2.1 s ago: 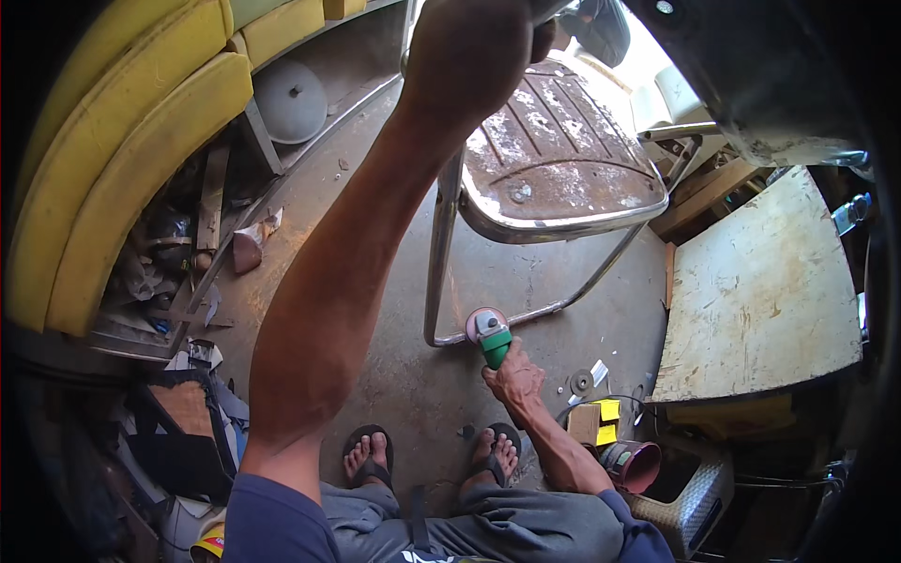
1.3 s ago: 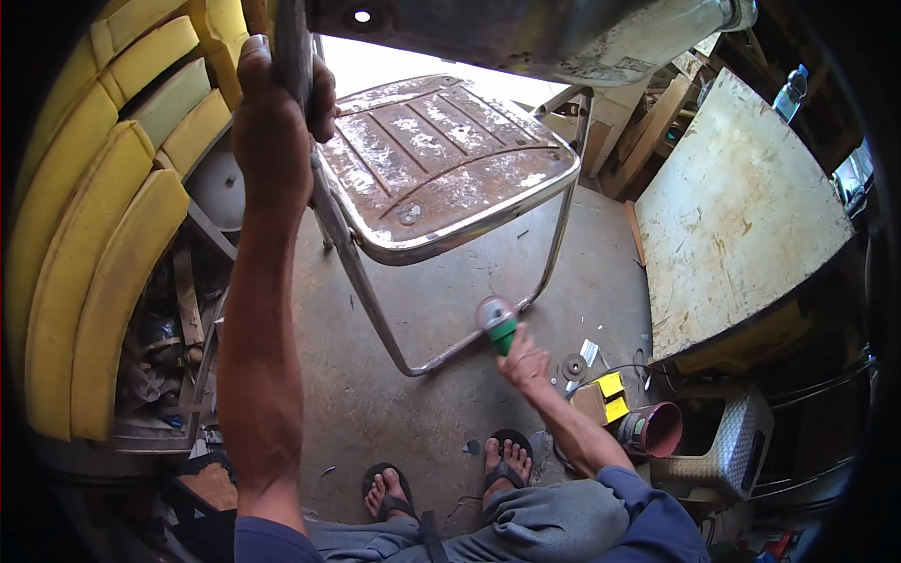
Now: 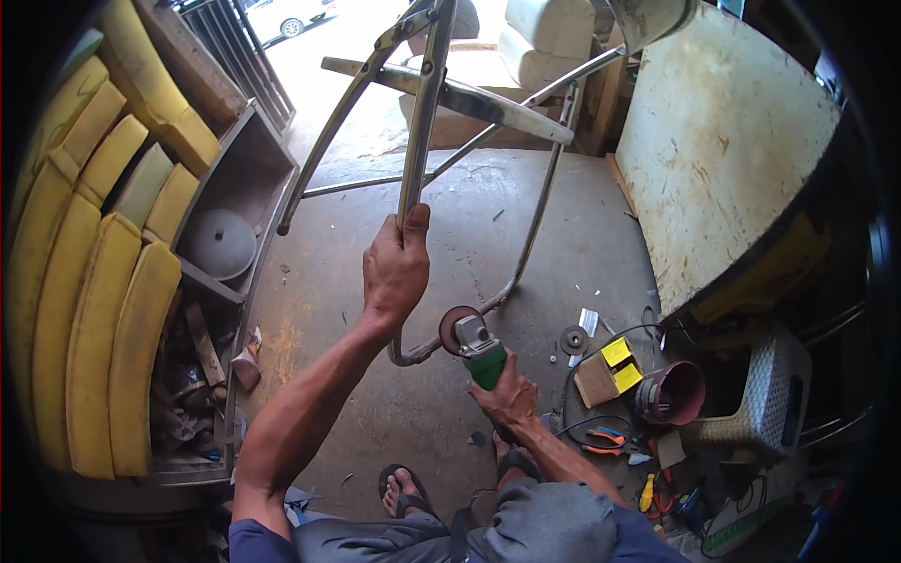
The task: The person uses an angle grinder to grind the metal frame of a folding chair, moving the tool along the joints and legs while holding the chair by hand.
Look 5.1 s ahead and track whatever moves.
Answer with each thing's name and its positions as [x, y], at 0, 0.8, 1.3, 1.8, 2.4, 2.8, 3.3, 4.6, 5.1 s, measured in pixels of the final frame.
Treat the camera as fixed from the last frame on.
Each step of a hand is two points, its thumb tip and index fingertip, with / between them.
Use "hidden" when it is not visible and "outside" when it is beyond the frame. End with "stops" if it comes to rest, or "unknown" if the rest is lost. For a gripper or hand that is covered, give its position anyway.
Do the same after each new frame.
metal folding chair: [450, 101] [476, 90] [483, 82] [499, 90] [530, 96] [520, 96] [489, 102] [505, 98] [506, 99]
green angle grinder: [481, 358] [483, 349] [520, 314] [530, 344] [530, 364] [530, 362] [536, 339] [527, 369] [535, 404]
left hand: [420, 204]/[414, 243] [447, 195]/[437, 230] [449, 200]/[446, 230] [485, 183]/[483, 223] [478, 156]/[474, 196] [464, 178]/[467, 218] [441, 227]/[449, 262] [458, 210]/[465, 247] [482, 184]/[483, 224]
right hand: [475, 381]/[506, 350] [481, 378]/[509, 342] [511, 338]/[541, 319] [520, 358]/[542, 345] [528, 369]/[518, 364] [529, 366]/[520, 363] [530, 329]/[524, 339] [525, 358]/[515, 371] [535, 400]/[520, 413]

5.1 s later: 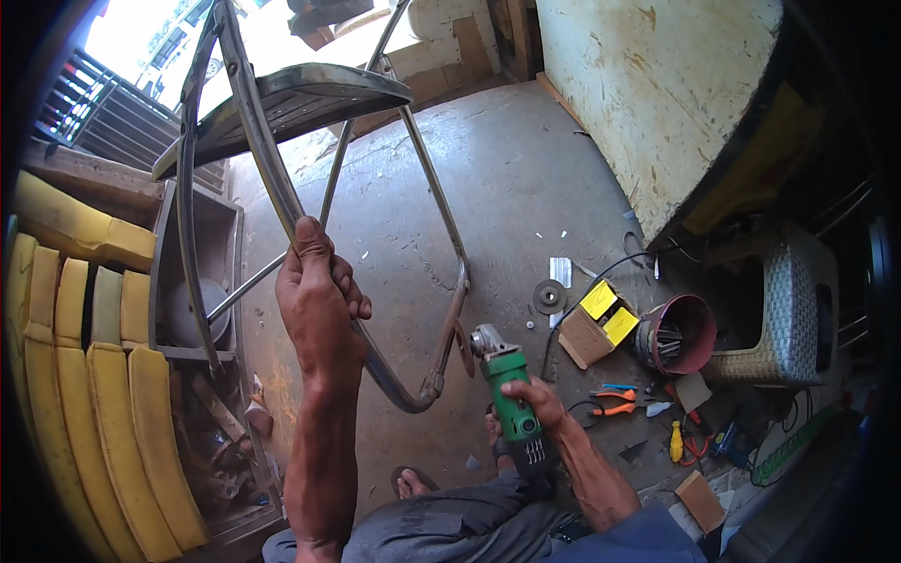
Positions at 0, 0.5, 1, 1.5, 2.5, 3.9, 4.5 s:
metal folding chair: [289, 107] [315, 97] [323, 95] [327, 95] [337, 90] [305, 102] [240, 201]
green angle grinder: [510, 388] [511, 418] [522, 373] [513, 338] [497, 358] [511, 376] [426, 367]
left hand: [301, 217]/[329, 254] [294, 194]/[319, 233] [296, 205]/[323, 245] [290, 214]/[319, 252] [290, 202]/[317, 238] [296, 220]/[328, 251] [281, 335]/[316, 352]
right hand: [506, 386]/[499, 400] [513, 425]/[494, 420] [527, 374]/[506, 386] [513, 328]/[504, 345] [501, 340]/[482, 356] [514, 363]/[496, 379] [450, 393]/[449, 344]

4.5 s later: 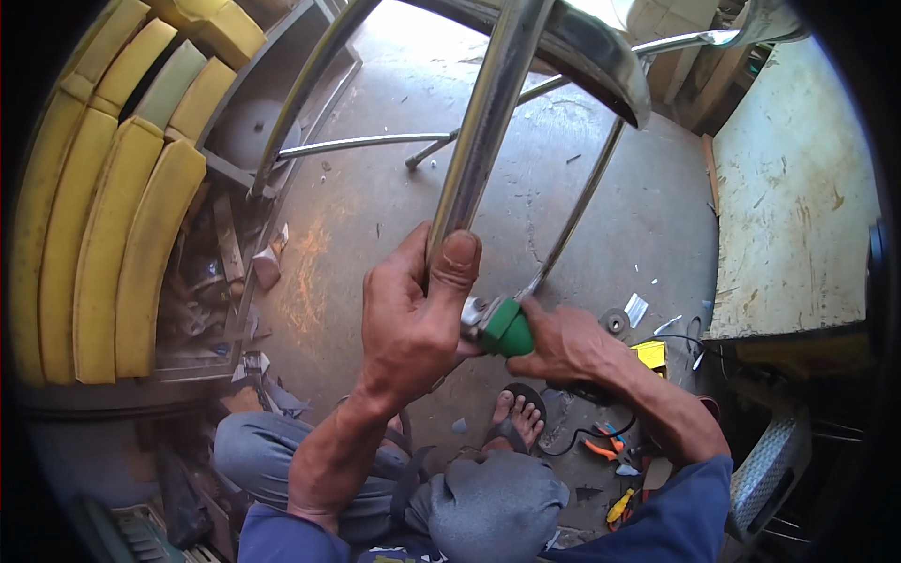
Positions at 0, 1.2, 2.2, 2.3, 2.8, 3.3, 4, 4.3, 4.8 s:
metal folding chair: [507, 56] [512, 71] [500, 59] [496, 58] [489, 71] [492, 69] [446, 61] [462, 49] [450, 51]
green angle grinder: [504, 327] [571, 271] [550, 309] [536, 323] [511, 328] [485, 379] [547, 395] [551, 420] [558, 396]
left hand: [465, 235]/[465, 268] [448, 308]/[450, 309] [435, 303]/[433, 323] [430, 304]/[429, 323] [422, 312]/[435, 314] [427, 308]/[431, 324] [441, 253]/[463, 274] [488, 250]/[505, 268] [484, 255]/[504, 270]
right hand: [517, 364]/[533, 316] [527, 303]/[537, 281] [554, 344]/[575, 309] [545, 355]/[564, 322] [518, 364]/[537, 321] [474, 409]/[489, 353] [536, 412]/[539, 377] [546, 423]/[543, 404] [553, 393]/[546, 394]

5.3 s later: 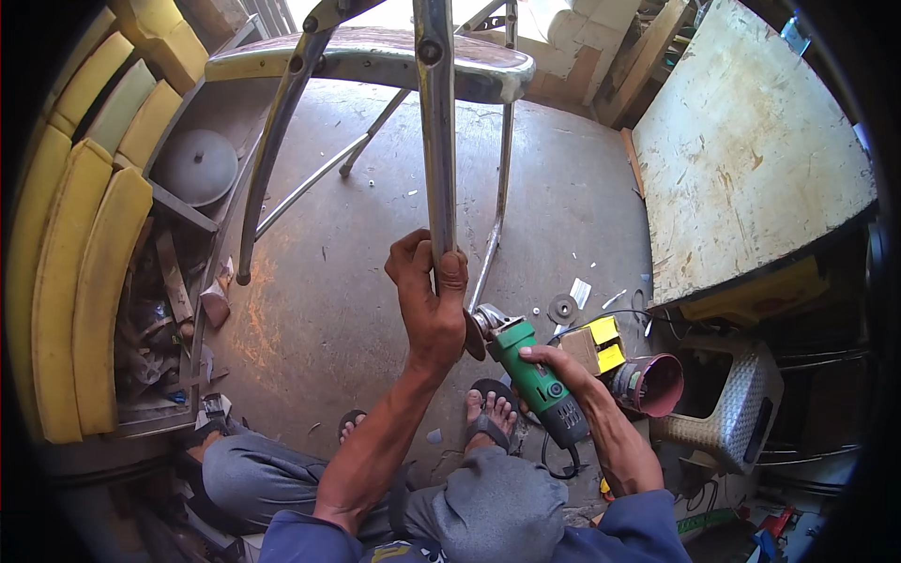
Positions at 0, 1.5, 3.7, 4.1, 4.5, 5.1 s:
metal folding chair: [415, 68] [385, 76] [345, 60] [393, 69] [309, 97] [279, 163]
green angle grinder: [522, 360] [536, 336] [598, 392] [628, 412] [630, 404] [523, 336]
left hand: [450, 255]/[456, 257] [392, 267]/[404, 277] [210, 26]/[204, 57] outside [199, 60]/[175, 76] [364, 227]/[353, 245]
right hand: [524, 353]/[514, 374] [538, 318]/[524, 334] [611, 376]/[591, 375] [644, 398]/[620, 402] [642, 397]/[619, 399] [521, 366]/[546, 333]

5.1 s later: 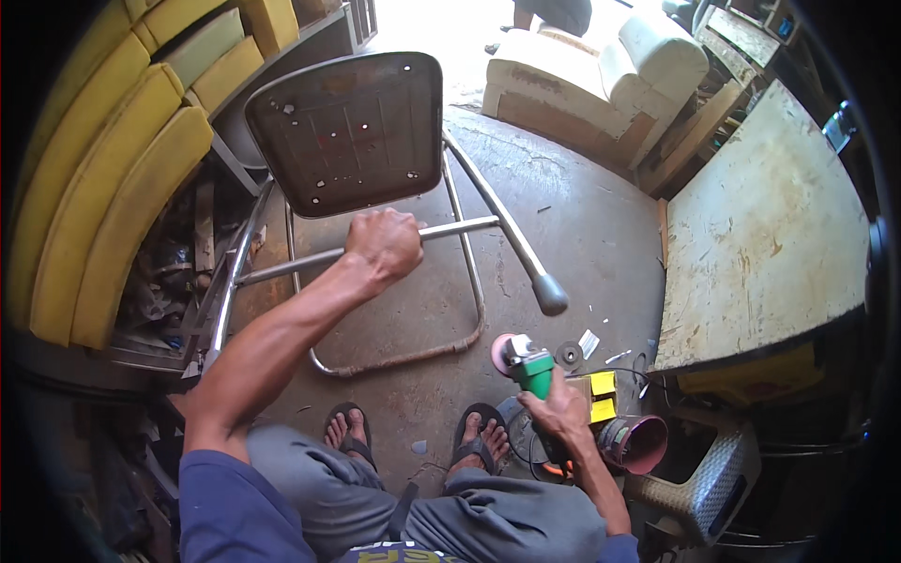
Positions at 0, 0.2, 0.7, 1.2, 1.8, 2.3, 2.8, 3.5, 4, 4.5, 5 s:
metal folding chair: [355, 148] [362, 146] [367, 153] [370, 143] [363, 135] [359, 135] [356, 136] [347, 131] [344, 131] [348, 128] [356, 125]
green angle grinder: [532, 370] [503, 358] [511, 334] [517, 353] [524, 351] [517, 322] [474, 215] [487, 249] [490, 209] [468, 233] [454, 225]
left hand: [418, 230]/[402, 244] [428, 234]/[414, 250] [429, 248]/[417, 260] [417, 252]/[410, 259] [416, 247]/[409, 251] [434, 246]/[407, 251] [460, 251]/[431, 245] [448, 259]/[430, 256] [454, 268]/[430, 266] [455, 262]/[429, 265] [463, 265]/[440, 264]
right hand: [523, 398]/[553, 373] [502, 391]/[531, 364] [509, 364]/[535, 340] [508, 375]/[538, 357] [513, 368]/[541, 355] [517, 350]/[541, 317] [491, 227]/[490, 194] [503, 274]/[512, 237] [495, 234]/[517, 229] [481, 255]/[495, 224] [470, 243]/[476, 211]

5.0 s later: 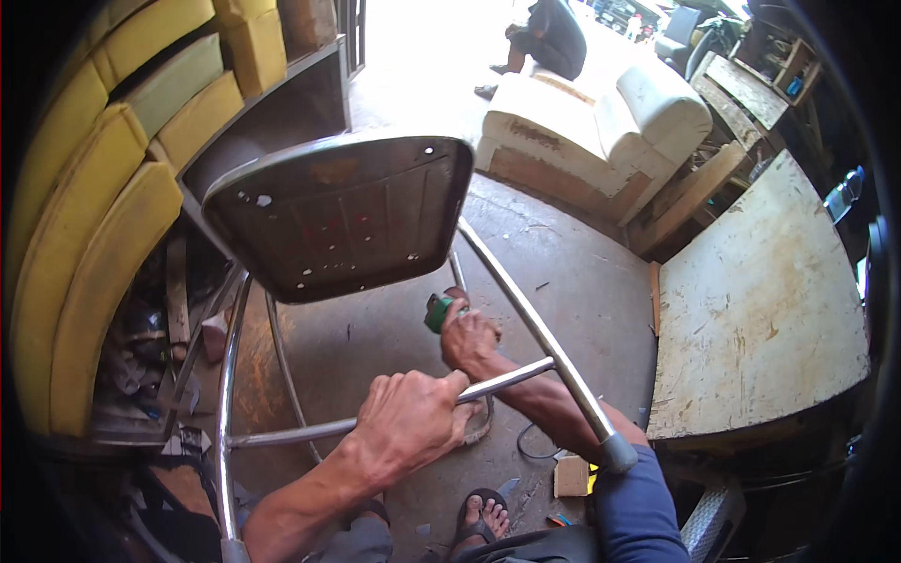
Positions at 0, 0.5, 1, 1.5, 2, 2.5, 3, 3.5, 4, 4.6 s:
metal folding chair: [346, 228] [344, 229] [336, 226] [339, 221] [343, 216] [346, 220] [350, 219] [344, 250] [344, 283] [347, 288]
green angle grinder: [443, 312] [446, 343] [430, 327] [454, 337] [462, 286] [472, 269] [477, 286] [507, 425] [496, 419] [506, 424]
left hand: [479, 405]/[451, 399] [471, 405]/[444, 399] [463, 404]/[440, 395] [461, 401]/[433, 394] [456, 408]/[429, 402] [470, 407]/[438, 403] [477, 411]/[449, 406] [470, 403]/[444, 401] [476, 394]/[447, 385] [471, 393]/[448, 384]
right hand: [461, 333]/[467, 297] [452, 361]/[465, 338] [465, 424]/[462, 372] [466, 364]/[480, 327] [466, 318]/[489, 278] [476, 294]/[500, 258] [472, 302]/[498, 265] [507, 453]/[531, 413] [518, 425]/[502, 395] [514, 453]/[524, 415]

